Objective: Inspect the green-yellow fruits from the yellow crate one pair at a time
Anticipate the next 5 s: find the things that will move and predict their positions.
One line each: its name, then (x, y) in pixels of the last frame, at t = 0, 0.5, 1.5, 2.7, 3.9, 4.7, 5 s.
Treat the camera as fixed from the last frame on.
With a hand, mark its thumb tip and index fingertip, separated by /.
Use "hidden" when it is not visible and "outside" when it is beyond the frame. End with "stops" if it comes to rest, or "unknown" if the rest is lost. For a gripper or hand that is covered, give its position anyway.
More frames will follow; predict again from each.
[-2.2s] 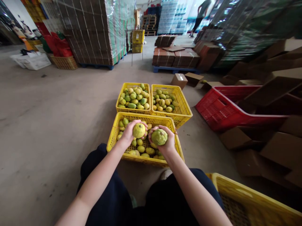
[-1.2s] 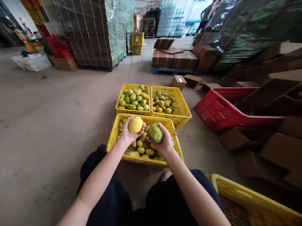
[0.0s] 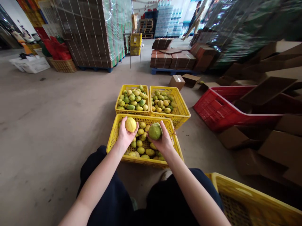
smooth yellow fruit: (131, 124) (133, 125) (137, 139) (134, 124) (140, 120) (142, 121) (141, 123)
bumpy green fruit: (155, 131) (154, 132) (157, 141) (156, 125) (155, 122) (155, 122) (154, 125)
left hand: (126, 117)/(129, 118) (131, 120)/(135, 117) (141, 128)/(146, 138) (130, 121)/(139, 121) (140, 121)/(138, 115) (140, 122)/(139, 117) (143, 124)/(143, 120)
right hand: (158, 121)/(155, 124) (158, 122)/(155, 124) (156, 130)/(153, 134) (162, 120)/(152, 122) (156, 125)/(159, 118) (160, 123)/(159, 118) (155, 125)/(154, 120)

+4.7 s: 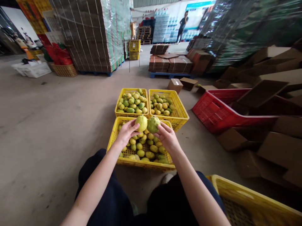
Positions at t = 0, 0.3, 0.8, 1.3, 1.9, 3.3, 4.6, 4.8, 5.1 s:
smooth yellow fruit: (141, 124) (140, 125) (139, 128) (141, 127) (138, 129) (137, 126) (138, 127) stops
bumpy green fruit: (153, 124) (153, 127) (152, 129) (153, 129) (151, 131) (157, 127) stops
left hand: (139, 124)/(138, 119) (142, 126)/(142, 122) (141, 125)/(141, 121) (141, 124)/(142, 123) (145, 129)/(142, 126) (145, 132)/(137, 121) (134, 119)/(139, 115) (134, 119)/(139, 114) (136, 118)/(140, 114)
right hand: (158, 125)/(157, 121) (154, 127)/(153, 123) (154, 128)/(155, 126) (154, 126)/(153, 125) (153, 126)/(150, 125) (151, 131)/(163, 124) (164, 119)/(159, 116) (161, 120)/(158, 117) (161, 120)/(160, 118)

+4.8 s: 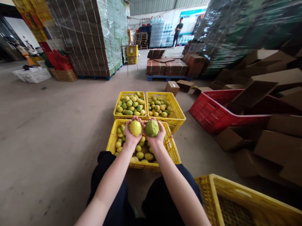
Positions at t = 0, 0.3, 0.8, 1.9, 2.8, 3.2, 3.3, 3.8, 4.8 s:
smooth yellow fruit: (135, 128) (137, 128) (137, 128) (140, 130) (140, 131) (135, 130) (135, 130) (133, 131) (137, 110)
bumpy green fruit: (152, 128) (153, 129) (153, 129) (156, 132) (155, 133) (152, 132) (151, 132) (148, 130) (171, 131)
left hand: (131, 120)/(136, 116) (133, 120)/(137, 116) (134, 120)/(135, 114) (138, 121)/(140, 116) (138, 121)/(140, 116) (134, 121)/(136, 116) (133, 121)/(135, 116) (129, 124)/(130, 118) (140, 113)/(136, 109)
right hand: (157, 120)/(154, 118) (157, 121)/(156, 119) (157, 122)/(156, 119) (161, 125)/(158, 122) (159, 125)/(158, 123) (156, 125)/(153, 123) (155, 125)/(152, 123) (153, 125)/(151, 123) (177, 126)/(175, 121)

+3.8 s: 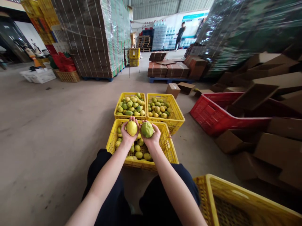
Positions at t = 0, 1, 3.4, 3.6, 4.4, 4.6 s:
smooth yellow fruit: (132, 128) (136, 111) stops
bumpy green fruit: (147, 129) (164, 139) (169, 110) stops
left hand: (129, 122)/(130, 117) (140, 113)/(136, 110) (126, 156)/(126, 149) (120, 158)/(121, 151) (125, 159)/(125, 152) (125, 160)/(125, 152)
right hand: (151, 124)/(149, 121) (174, 125)/(173, 120) (151, 151)/(152, 150) (148, 148)/(149, 146) (148, 154)/(148, 149) (147, 155)/(148, 148)

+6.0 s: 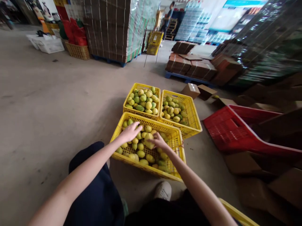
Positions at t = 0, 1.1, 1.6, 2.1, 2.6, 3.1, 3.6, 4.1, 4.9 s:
large ridged yellow fruit: hidden (130, 118) (127, 118) (127, 131) (130, 139) (128, 144) (150, 140) (148, 135) (154, 148)
brownish yellow-green fruit: hidden hidden hidden (163, 149) (157, 155) (158, 165) (167, 146) (165, 146) (169, 150)
left hand: (142, 129)/(143, 127) (125, 111)/(132, 111) (122, 112)/(130, 110) (126, 124)/(132, 122) (128, 128)/(139, 135) (128, 134)/(138, 141) (147, 130)/(155, 133) (146, 123)/(152, 127) (153, 133)/(160, 141)

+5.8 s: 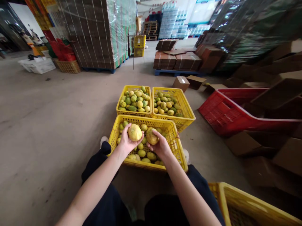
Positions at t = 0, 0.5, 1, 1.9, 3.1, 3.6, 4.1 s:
large ridged yellow fruit: (135, 132) (135, 134) (133, 134) (133, 134) (142, 141) (138, 136) (139, 143)
left hand: (132, 123)/(135, 126) (130, 123)/(136, 124) (129, 124)/(134, 124) (130, 125)/(136, 123) (141, 131)/(147, 136) (135, 126)/(142, 125) unknown
right hand: (151, 130)/(150, 134) (153, 127)/(149, 130) (151, 135)/(149, 130) (149, 138)/(146, 129) unknown

